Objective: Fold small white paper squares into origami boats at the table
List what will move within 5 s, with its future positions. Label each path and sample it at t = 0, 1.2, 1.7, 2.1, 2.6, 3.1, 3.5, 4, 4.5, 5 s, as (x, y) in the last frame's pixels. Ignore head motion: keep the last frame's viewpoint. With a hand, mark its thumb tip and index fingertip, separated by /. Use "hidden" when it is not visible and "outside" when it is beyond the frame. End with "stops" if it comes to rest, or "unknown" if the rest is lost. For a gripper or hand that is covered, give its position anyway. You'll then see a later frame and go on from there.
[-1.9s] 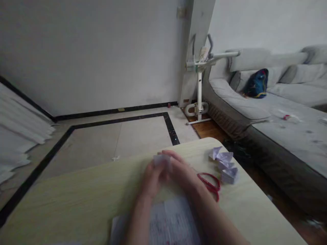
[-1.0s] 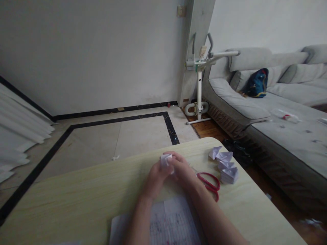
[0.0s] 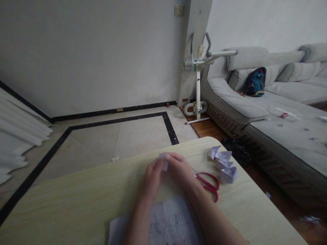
small white folded paper: (165, 161) (162, 162) (161, 163) (161, 165) (160, 165) (160, 165) (160, 166) (163, 163) (163, 163) (165, 167)

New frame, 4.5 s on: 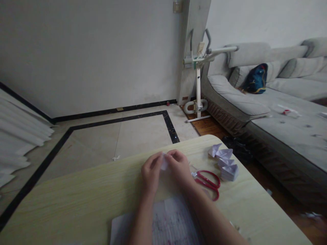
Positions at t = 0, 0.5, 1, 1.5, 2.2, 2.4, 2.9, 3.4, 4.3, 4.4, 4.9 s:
small white folded paper: (164, 162) (165, 165) (165, 171) (167, 174) (166, 170) (162, 168) (163, 167) (161, 165) (159, 165) (159, 164) (161, 162)
left hand: (162, 157)/(163, 154) (164, 158)/(164, 155) (162, 159)/(162, 162) (163, 163)/(163, 163) (163, 160)/(163, 160) (161, 159)/(160, 160) (162, 158)/(162, 157) (160, 157)/(159, 156) (160, 156)/(160, 155) (160, 156)/(160, 155) (161, 156)/(162, 158)
right hand: (166, 155)/(167, 158) (166, 157)/(167, 160) (164, 162)/(165, 164) (164, 164)/(166, 167) (165, 160)/(168, 163) (164, 160)/(167, 162) (163, 158)/(167, 160) stops

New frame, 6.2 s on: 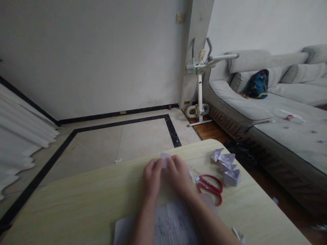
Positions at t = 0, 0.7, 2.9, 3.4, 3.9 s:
small white folded paper: (165, 160) (164, 159) (164, 158) (159, 163) (159, 164)
right hand: (169, 159)/(168, 166) (166, 161)/(167, 169) (167, 158)/(167, 167) (162, 165)/(163, 173) (164, 163)/(163, 164)

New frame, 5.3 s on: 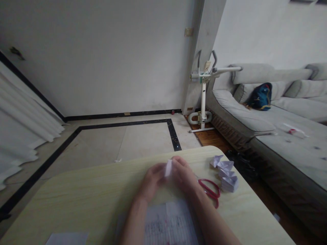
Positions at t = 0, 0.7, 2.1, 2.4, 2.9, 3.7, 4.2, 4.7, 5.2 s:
small white folded paper: (169, 168) (165, 167) (164, 170) (164, 172) (164, 172) (163, 173) (162, 174) (166, 172) (166, 169)
left hand: (168, 169)/(171, 166) (165, 167)/(167, 165) (163, 163)/(164, 164) (163, 163)/(163, 165) (163, 163)/(164, 166) (163, 163)/(164, 166) (164, 164)/(166, 168) (165, 164)/(166, 165) (163, 164)/(164, 165)
right hand: (173, 160)/(172, 163) (171, 162)/(171, 163) (168, 164)/(169, 167) (166, 164)/(167, 167) (166, 163)/(168, 167) (167, 163)/(167, 165) (167, 166)/(167, 166) (167, 163)/(170, 166) (170, 161)/(172, 165)

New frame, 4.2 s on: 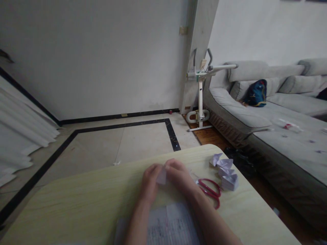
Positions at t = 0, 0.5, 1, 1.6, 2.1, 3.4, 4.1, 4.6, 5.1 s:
small white folded paper: (161, 176) (165, 173) (165, 171) (168, 167) (168, 166) (163, 163) stops
left hand: (163, 165)/(165, 170) (164, 165)/(165, 167) (162, 165)/(163, 166) (165, 166)/(166, 168) (164, 166)/(165, 169) (161, 163)/(160, 162) (160, 164)/(159, 163) (161, 164)/(161, 164) (161, 164)/(161, 164)
right hand: (166, 167)/(167, 168) (166, 164)/(170, 167) (169, 162)/(171, 166) (169, 161)/(172, 166) (170, 161)/(172, 165) (168, 166)/(165, 159) (166, 167)/(163, 158) (168, 165)/(166, 166) (167, 168)/(163, 165)

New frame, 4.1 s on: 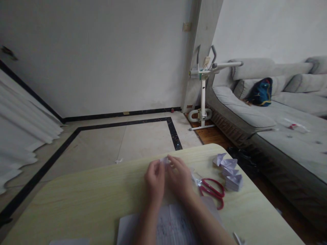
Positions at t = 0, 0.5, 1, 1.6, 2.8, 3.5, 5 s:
left hand: (162, 162)/(161, 162) (164, 163)/(164, 163) (163, 163)/(164, 163) (166, 161)/(165, 158) (175, 169)/(174, 158) (172, 166)/(171, 158) (173, 167)/(173, 163)
right hand: (169, 166)/(166, 157) (170, 164)/(169, 165) (169, 167)/(166, 164) (173, 171)/(164, 164) (171, 162)/(174, 163) (172, 161)/(169, 160) (171, 161)/(170, 161)

